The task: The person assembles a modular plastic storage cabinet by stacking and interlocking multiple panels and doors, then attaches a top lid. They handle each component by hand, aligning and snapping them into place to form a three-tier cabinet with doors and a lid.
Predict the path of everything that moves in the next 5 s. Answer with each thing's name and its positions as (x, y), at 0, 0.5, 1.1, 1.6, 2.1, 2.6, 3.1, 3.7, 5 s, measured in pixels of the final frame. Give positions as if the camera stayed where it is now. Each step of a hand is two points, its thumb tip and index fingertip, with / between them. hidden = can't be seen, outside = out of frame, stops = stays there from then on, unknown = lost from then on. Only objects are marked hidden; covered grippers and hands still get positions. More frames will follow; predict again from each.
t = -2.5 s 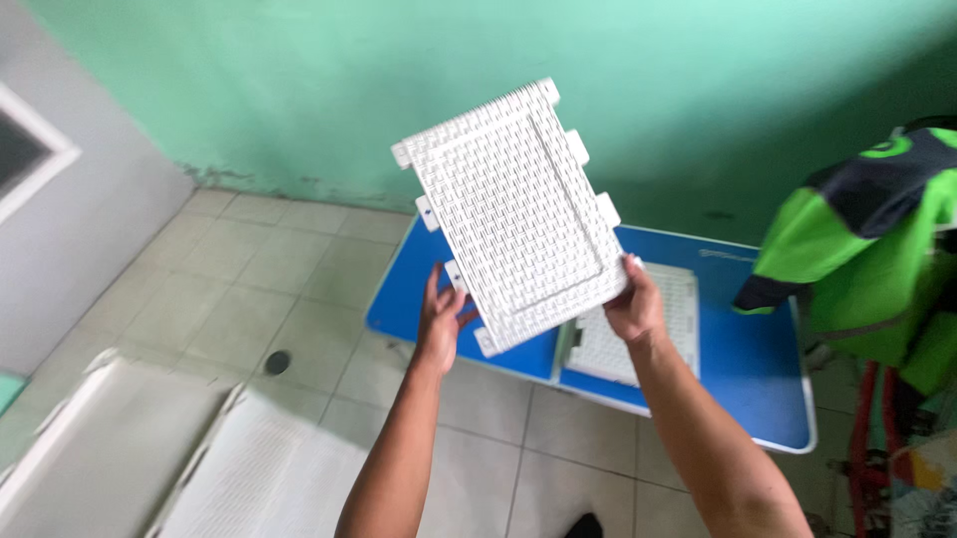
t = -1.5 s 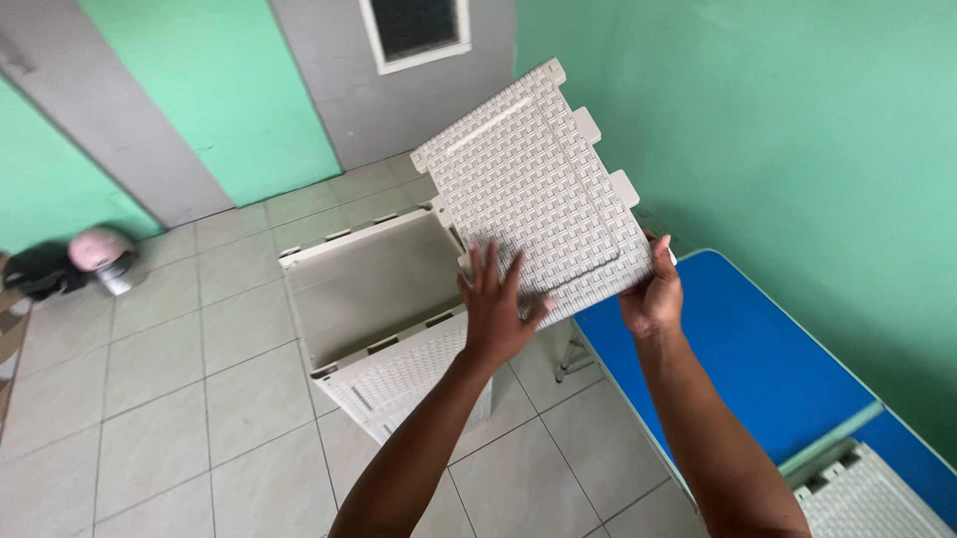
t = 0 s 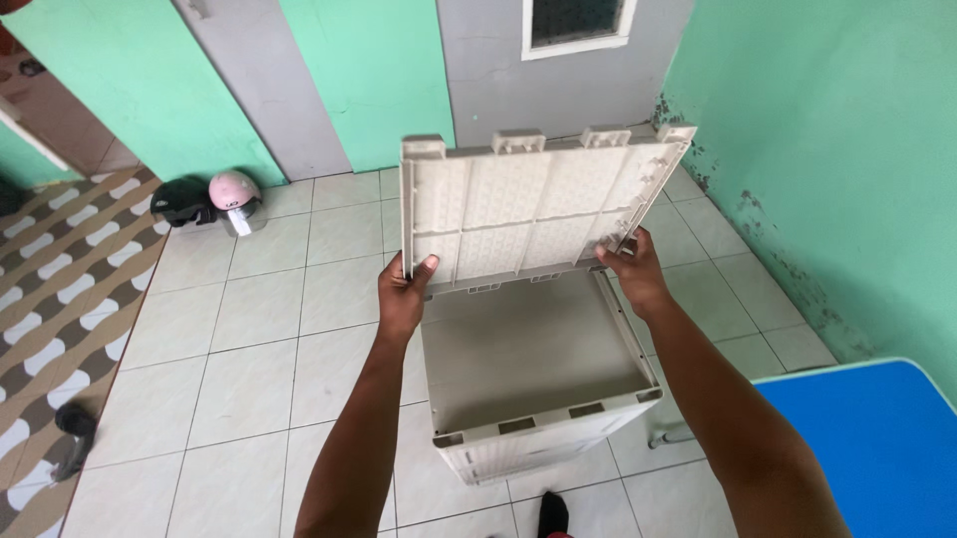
white woven side panel: (531, 209) (485, 211) (489, 216) (488, 223) (482, 228) (489, 224) (485, 206) (522, 175) (522, 175)
left hand: (436, 257)/(432, 264) (400, 257)/(388, 254) (403, 263)/(393, 270) (403, 265)/(396, 272) (402, 272)/(393, 283) (403, 165)/(376, 140) (414, 159)/(395, 180) (438, 152)/(424, 140) outside
right hand: (598, 249)/(620, 228) (574, 239)/(580, 226) (574, 243)/(582, 229) (572, 245)/(581, 229) (572, 247)/(579, 236) (560, 144)/(568, 122) (551, 144)/(558, 154) (568, 146)/(577, 114) outside

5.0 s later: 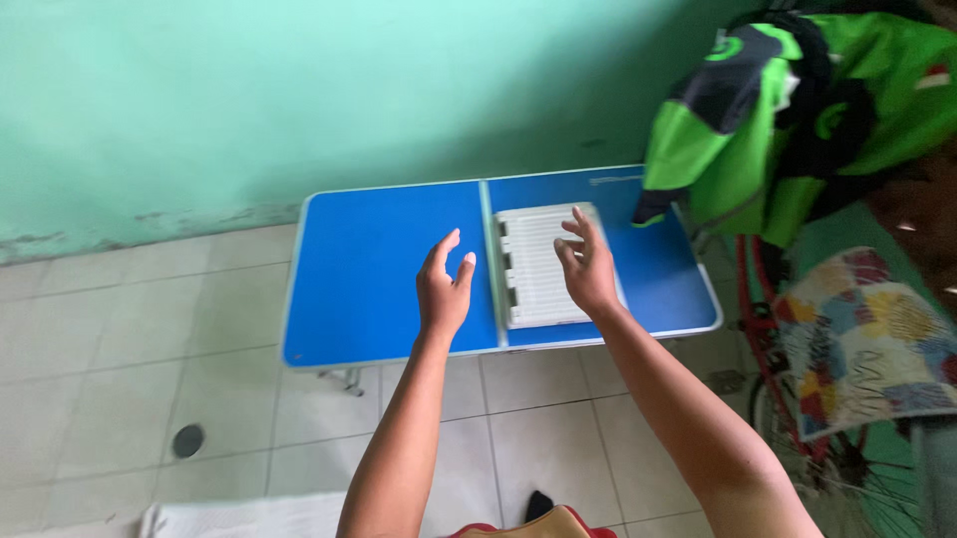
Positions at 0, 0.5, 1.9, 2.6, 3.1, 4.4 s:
white woven side panel: (547, 265) (547, 265) (521, 160) (248, 294) outside outside
left hand: (470, 255)/(457, 232) (533, 255)/(521, 240) (456, 204)/(465, 200) (185, 400)/(71, 434) outside outside
right hand: (559, 243)/(579, 208) (632, 253)/(650, 236) (588, 198)/(577, 206) (396, 254)/(403, 248) (146, 398)/(142, 360) (56, 472)/(31, 437)

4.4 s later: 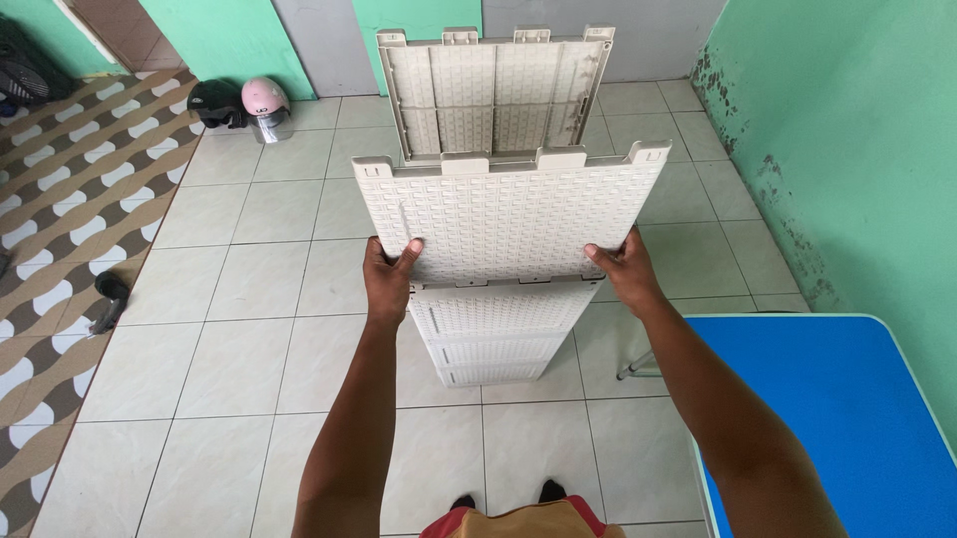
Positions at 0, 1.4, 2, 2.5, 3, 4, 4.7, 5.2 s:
left hand: (418, 241)/(404, 237) (383, 157)/(379, 169) (377, 166)/(371, 178) (406, 176)/(396, 179) (692, 301)/(698, 279) outside outside outside
right hand: (586, 248)/(604, 222) (608, 160)/(619, 162) (609, 167)/(622, 169) (607, 180)/(651, 142) (695, 315)/(780, 290) outside outside outside

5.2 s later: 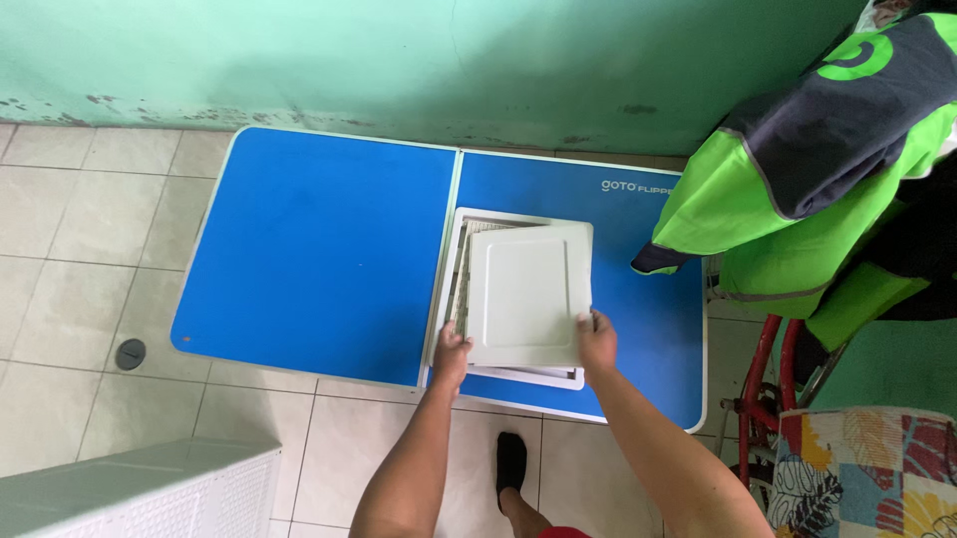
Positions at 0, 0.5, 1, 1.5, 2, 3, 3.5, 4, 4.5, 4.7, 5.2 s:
smooth white back panel: (526, 294) (422, 247) (149, 300) outside outside outside hidden hidden hidden hidden hidden
left hand: (471, 341)/(453, 321) (343, 306)/(356, 292) (58, 440)/(73, 407) outside outside unknown
right hand: (579, 315)/(587, 310) (526, 249)/(518, 252) (294, 270)/(292, 263) outside/(26, 364) outside outside unknown

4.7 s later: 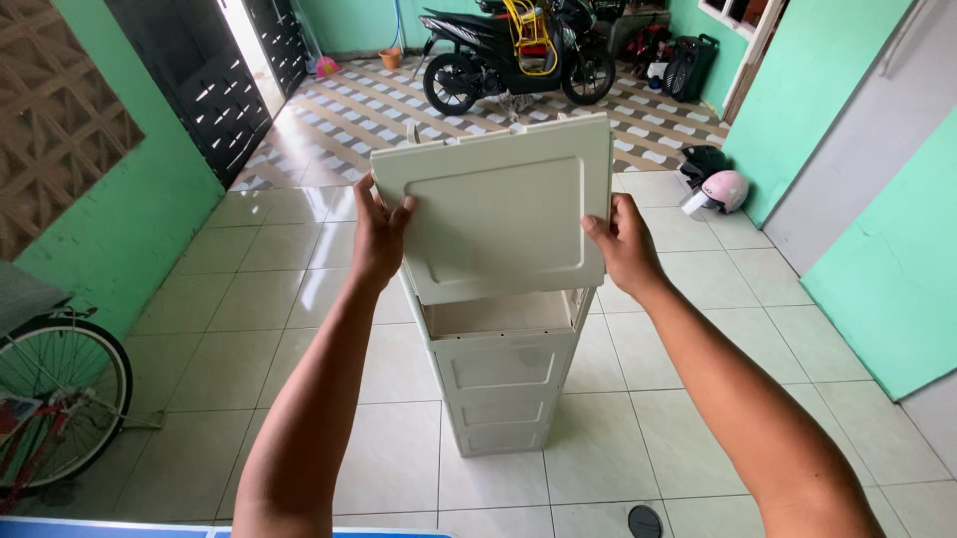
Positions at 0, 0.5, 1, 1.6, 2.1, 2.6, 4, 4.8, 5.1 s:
smooth white back panel: (498, 209) (492, 214) (497, 219) (508, 231) (501, 237) (400, 331) stops
left hand: (408, 196)/(382, 169) (408, 201)/(378, 173) (417, 205)/(386, 171) (435, 207)/(430, 166) (428, 207)/(431, 180) (407, 209)/(371, 175) (319, 261)/(278, 230) outside outside
right hand: (582, 215)/(592, 201) (582, 226)/(597, 217) (584, 236)/(605, 216) (598, 212)/(604, 166) (592, 213)/(588, 191) (585, 218)/(625, 160) (421, 245)/(434, 198) (11, 353)/(15, 276) outside

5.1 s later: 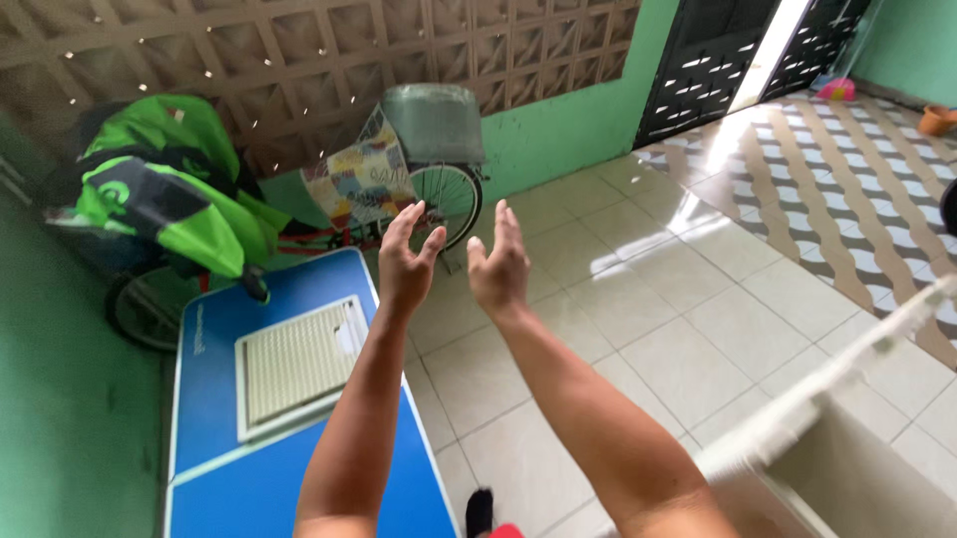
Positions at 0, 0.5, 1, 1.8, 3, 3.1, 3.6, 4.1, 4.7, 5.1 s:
beige woven door panel: (299, 363) (299, 363) (299, 363) (299, 363) (322, 307) (309, 291) (343, 273) (483, 274) (622, 224) (679, 196)
left hand: (441, 229)/(420, 202) (434, 147)/(421, 132) (374, 151)/(360, 142) (316, 301)/(291, 307) (284, 322)/(283, 347) (279, 306)/(277, 330) (350, 254)/(340, 279) (574, 220)/(571, 245) (742, 173)/(735, 193) (798, 155)/(785, 174)
right hand: (474, 237)/(507, 199) (466, 156)/(482, 129) (404, 153)/(404, 131) (358, 271)/(354, 267) (335, 257)/(337, 256) (318, 236)/(314, 236) (336, 173)/(311, 164) (471, 167)/(443, 163) (629, 128)/(609, 120) (708, 100)/(689, 86)

